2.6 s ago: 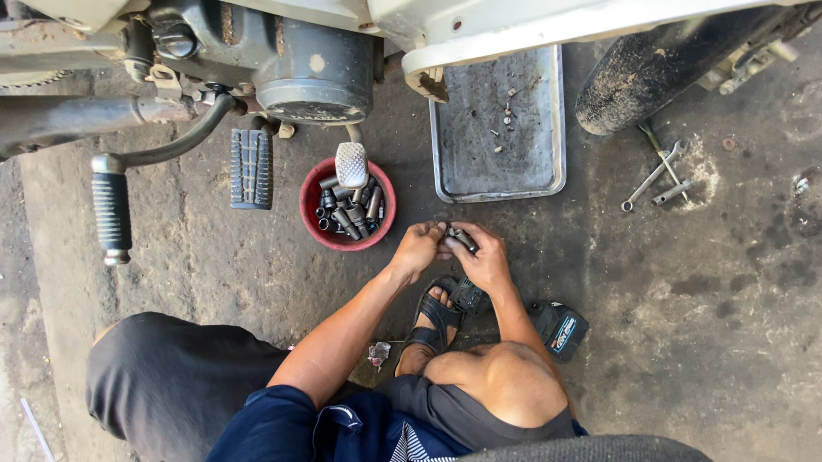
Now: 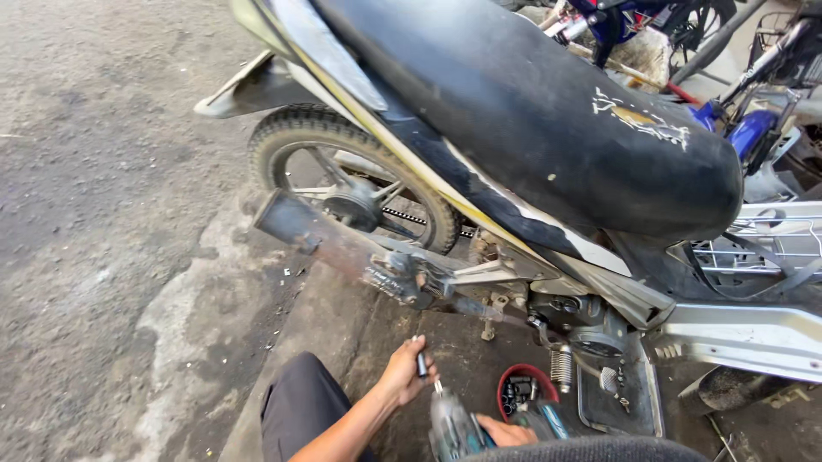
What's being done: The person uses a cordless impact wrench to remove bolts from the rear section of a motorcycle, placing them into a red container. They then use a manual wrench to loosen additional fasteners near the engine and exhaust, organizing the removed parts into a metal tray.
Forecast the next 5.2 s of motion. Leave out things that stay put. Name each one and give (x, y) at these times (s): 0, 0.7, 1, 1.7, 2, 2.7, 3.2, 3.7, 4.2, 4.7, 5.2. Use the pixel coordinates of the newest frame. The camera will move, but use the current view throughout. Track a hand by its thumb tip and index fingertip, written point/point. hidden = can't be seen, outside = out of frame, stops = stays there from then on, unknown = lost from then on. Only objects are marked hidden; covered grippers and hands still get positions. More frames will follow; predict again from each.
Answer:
cordless impact wrench: (469, 430) (400, 415) (384, 377) (374, 353) (371, 355) (369, 354) (370, 360) (393, 419) (400, 431) (408, 434) (408, 434)
long steel socket: (421, 364) (386, 319) (388, 293) (381, 281) (372, 285) (368, 284) (374, 287) (397, 367) (405, 378) stops
left hand: (427, 344)/(423, 353) (394, 328)/(394, 338) (397, 306)/(401, 312) (384, 283)/(380, 294) (401, 254)/(389, 262) (405, 256)/(399, 258) (407, 256)/(403, 257) (400, 260)/(395, 255) (405, 255)/(395, 257) (406, 254)/(404, 255) (410, 242)/(409, 246)
right hand: outside/(469, 412) (404, 435)/(408, 396) (390, 398)/(395, 359) (369, 373)/(376, 341) (365, 371)/(377, 339) (381, 363)/(381, 344) (378, 369)/(386, 334) (404, 434)/(408, 402) (403, 442)/(414, 426) (411, 269)/(422, 255) (406, 236)/(406, 235)

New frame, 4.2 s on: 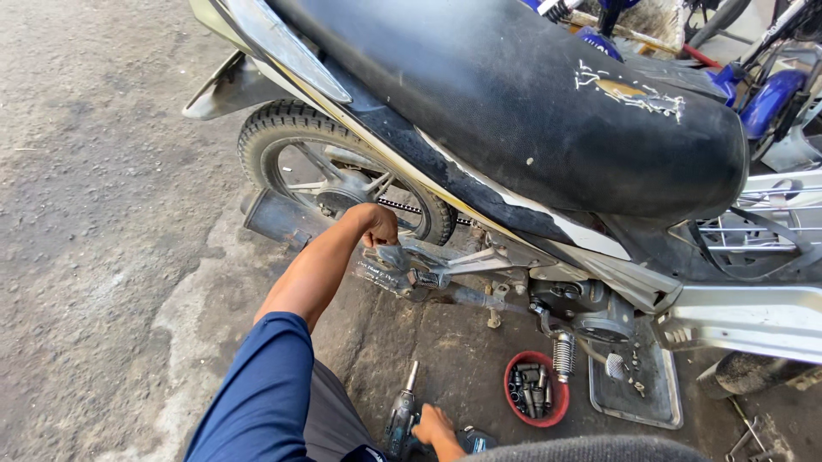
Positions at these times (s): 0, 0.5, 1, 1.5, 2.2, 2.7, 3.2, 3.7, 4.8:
rusty exhaust pipe with muffler: (315, 234) (315, 234) (315, 234) (315, 234) (344, 252) (346, 255) (354, 257) stops
long steel bolt: hidden hidden hidden hidden hidden hidden hidden (459, 367) (535, 386)
left hand: (398, 253)/(389, 255) (400, 252)/(400, 252) (404, 239)/(403, 243) (380, 220)/(385, 221) (323, 258)/(343, 265) (321, 258)/(328, 275) (338, 272)/(349, 287) (401, 355)/(392, 362) (501, 360)/(514, 367)
right hand: (408, 438)/(420, 422) (402, 268)/(412, 253) (398, 233)/(399, 232) (393, 241)/(399, 248) (392, 240)/(399, 259) (383, 251)/(395, 259) (407, 239)/(404, 249) (460, 353)/(453, 366) (544, 391)/(541, 385)

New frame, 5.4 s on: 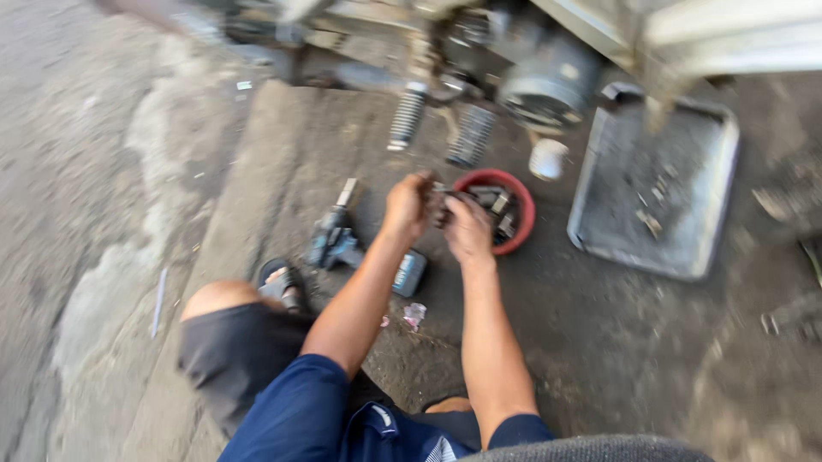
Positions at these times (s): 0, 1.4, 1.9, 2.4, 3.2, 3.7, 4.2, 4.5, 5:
long steel bolt: (446, 196) (413, 183) hidden hidden (625, 196) stops
large metal washer: (435, 203) (401, 186) hidden hidden hidden hidden hidden hidden hidden
left hand: (430, 173)/(440, 171) (389, 184)/(385, 165) unknown
right hand: (448, 197)/(448, 192) (410, 196)/(410, 193) (448, 204)/(451, 196) (475, 220)/(468, 219) (559, 248)/(552, 251) (424, 341)/(431, 331) (417, 350)/(420, 337) (509, 274)/(512, 278) (635, 197)/(613, 203)

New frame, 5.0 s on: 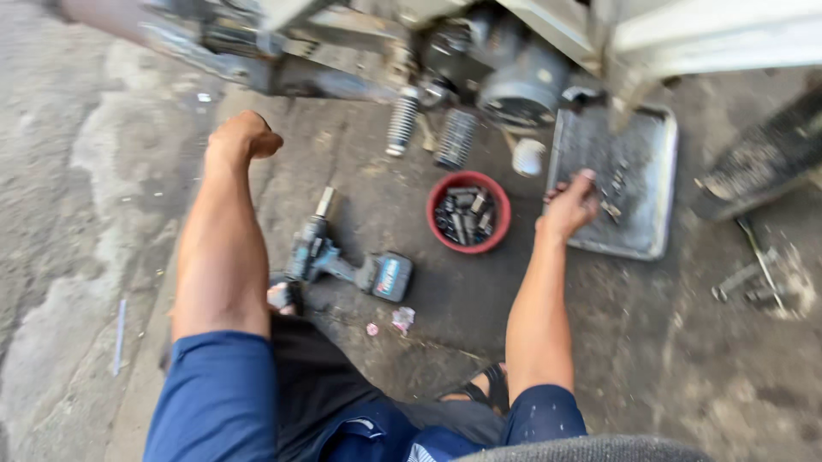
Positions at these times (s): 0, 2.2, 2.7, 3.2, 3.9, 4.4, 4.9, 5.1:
rusty exhaust pipe with muffler: (193, 45) hidden hidden (227, 153) (258, 139) (272, 144) stops
right hand: (593, 174)/(574, 182) (515, 165)/(536, 162) (503, 163)/(526, 160) (521, 169)/(542, 167) (531, 156)/(536, 169) (645, 106)/(674, 89) (631, 119)/(650, 109) (617, 128)/(633, 107)

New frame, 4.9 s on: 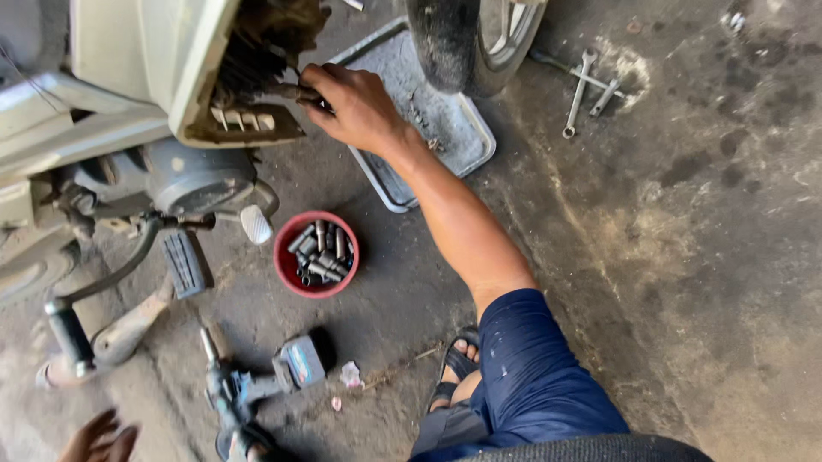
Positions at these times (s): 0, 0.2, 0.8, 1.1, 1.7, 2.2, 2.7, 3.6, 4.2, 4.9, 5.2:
long screwdriver with dark handle: (575, 73) (575, 73) (575, 73) (575, 73) (574, 92) (543, 219) (522, 225) (407, 336) (405, 317) (334, 208) (329, 189)
tubular socket wrench: (604, 98) (604, 98) (604, 98) (604, 98) (586, 140) (586, 212) (561, 224) (452, 214) (341, 38) (320, 57) (319, 62)
right hand: (307, 104)/(307, 85) (305, 121)/(297, 92) (511, 180)/(521, 167) (585, 120)/(612, 111) (580, 133)/(585, 126) (566, 195)/(562, 210) (561, 206)/(555, 242) (466, 231)/(446, 222) (328, 50)/(330, 47) (318, 42)/(325, 63) (297, 69)/(312, 76)

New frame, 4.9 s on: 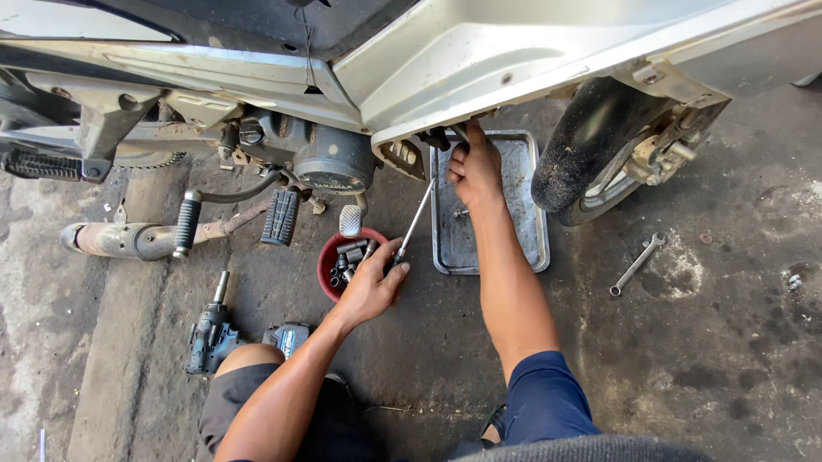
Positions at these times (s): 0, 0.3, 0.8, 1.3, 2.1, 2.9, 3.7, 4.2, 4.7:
long screwdriver with dark handle: (406, 239) (412, 223) (422, 205) (433, 156) (429, 294) (420, 340) (427, 332) stops
tubular socket wrench: (462, 133) (460, 136) (454, 142) (450, 144) (448, 143) (427, 134) (464, 126) (454, 130) (470, 135)
left hand: (409, 273)/(413, 250) (413, 252)/(414, 224) (421, 235)/(420, 209) (417, 192)/(412, 186) (426, 312)/(423, 298) (408, 365)/(417, 346) (419, 365)/(429, 354) (413, 367)/(424, 359) (409, 369)/(413, 370)
right hand: (469, 125)/(465, 140) (444, 133)/(450, 143) (438, 141)/(458, 134) (437, 154)/(448, 135) (441, 134)/(452, 128) (429, 133)/(442, 105) (473, 108)/(479, 119) (476, 122)/(474, 119) (467, 130)/(490, 118)

